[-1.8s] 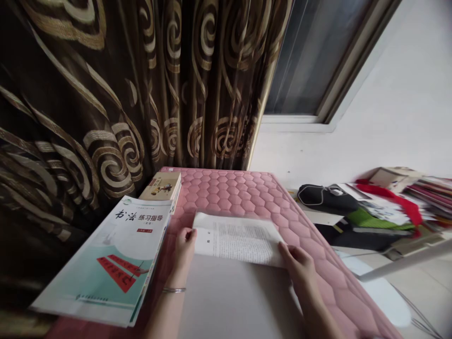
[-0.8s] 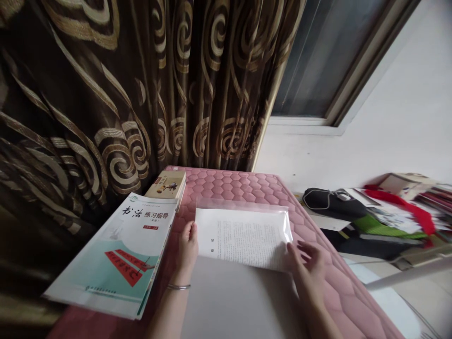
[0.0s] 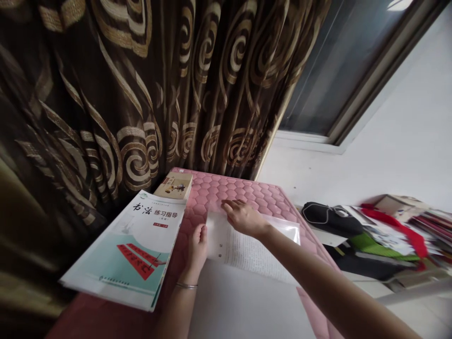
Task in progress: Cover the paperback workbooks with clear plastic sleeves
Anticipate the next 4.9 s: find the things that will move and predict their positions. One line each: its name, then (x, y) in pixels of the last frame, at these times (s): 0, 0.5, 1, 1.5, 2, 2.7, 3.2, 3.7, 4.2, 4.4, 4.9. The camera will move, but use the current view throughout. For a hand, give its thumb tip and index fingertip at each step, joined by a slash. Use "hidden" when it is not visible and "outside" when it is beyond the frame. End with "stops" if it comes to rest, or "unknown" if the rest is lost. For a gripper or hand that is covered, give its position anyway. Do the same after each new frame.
left hand: (206, 227)/(208, 227) (202, 226)/(201, 229) (205, 231)/(205, 236) (203, 233)/(204, 238) (204, 232)/(204, 238) (204, 231)/(205, 238) (207, 228)/(208, 230) (203, 234)/(203, 241) stops
right hand: (229, 212)/(220, 208) (242, 203)/(238, 202) (276, 210)/(274, 213) (290, 253)/(293, 269) (294, 256)/(296, 271) (286, 244)/(286, 257) (288, 249)/(287, 257) (285, 255)/(286, 267) stops

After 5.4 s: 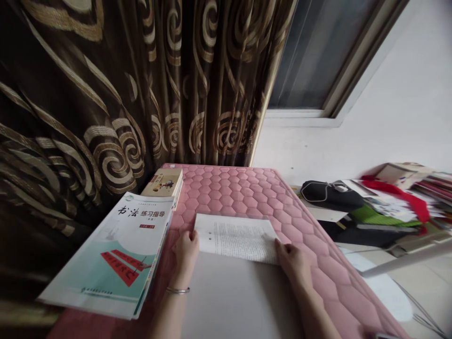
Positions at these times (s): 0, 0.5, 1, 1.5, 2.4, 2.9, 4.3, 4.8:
right hand: (277, 240)/(280, 255) (276, 240)/(278, 254) (280, 241)/(281, 255) (282, 243)/(282, 257) (283, 248)/(285, 260) (281, 249)/(283, 261) (282, 244)/(280, 254) (278, 241)/(276, 249)

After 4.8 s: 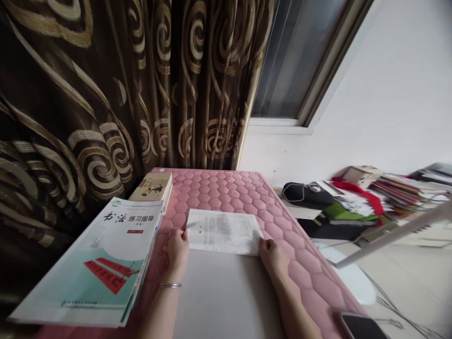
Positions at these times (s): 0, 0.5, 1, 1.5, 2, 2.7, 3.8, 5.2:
white workbook with clear plastic sleeve: (222, 261) (222, 255) (219, 252) (219, 253) (220, 264) stops
left hand: (183, 232)/(184, 236) (184, 228)/(182, 224) (219, 270)/(223, 259) outside/(247, 334) outside (203, 248)/(196, 233) (211, 219)/(203, 206) (196, 230)/(191, 220)
right hand: (263, 239)/(261, 247) (260, 223)/(258, 227) (258, 225)/(258, 226) (252, 224)/(250, 217) (212, 253)/(210, 236) unknown

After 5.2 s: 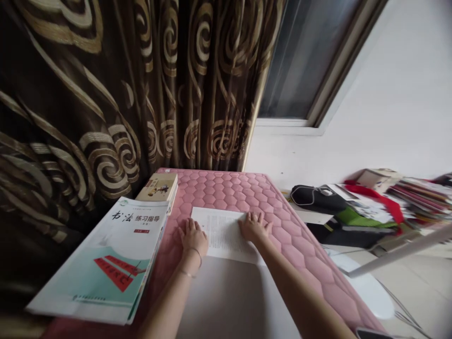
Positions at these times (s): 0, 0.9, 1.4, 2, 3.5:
left hand: (201, 231)/(195, 220) (202, 243)/(199, 230) (201, 243)/(198, 229) (200, 240)/(195, 228) (270, 255)/(262, 235)
right hand: (242, 218)/(249, 212) (194, 212)/(201, 206) (192, 209)/(198, 208) (228, 250)/(226, 234) (255, 217)/(261, 219)

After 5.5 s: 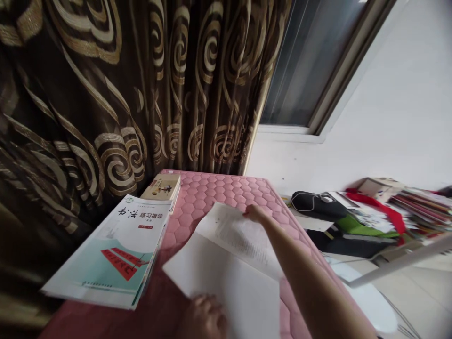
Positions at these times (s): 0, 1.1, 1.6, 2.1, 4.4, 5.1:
white workbook with clear plastic sleeve: (232, 256) (239, 257) (239, 257) (209, 251) (216, 255) (216, 256)
right hand: (240, 213)/(244, 213) (290, 252)/(295, 261) unknown

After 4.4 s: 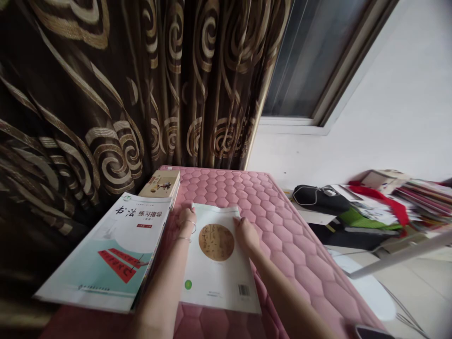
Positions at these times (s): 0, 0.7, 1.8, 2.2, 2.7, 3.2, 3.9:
left hand: (192, 208)/(190, 213) (199, 210)/(191, 213) (192, 216)/(188, 215) (210, 234)/(210, 222) (213, 232)/(217, 220) (203, 223)/(200, 212) (189, 275)/(189, 257)
right hand: (237, 218)/(239, 224) (238, 219)/(240, 224) (215, 224)/(219, 212) (219, 237)/(221, 224) (210, 224)/(210, 215) (221, 220)/(227, 211) (230, 290)/(233, 264)

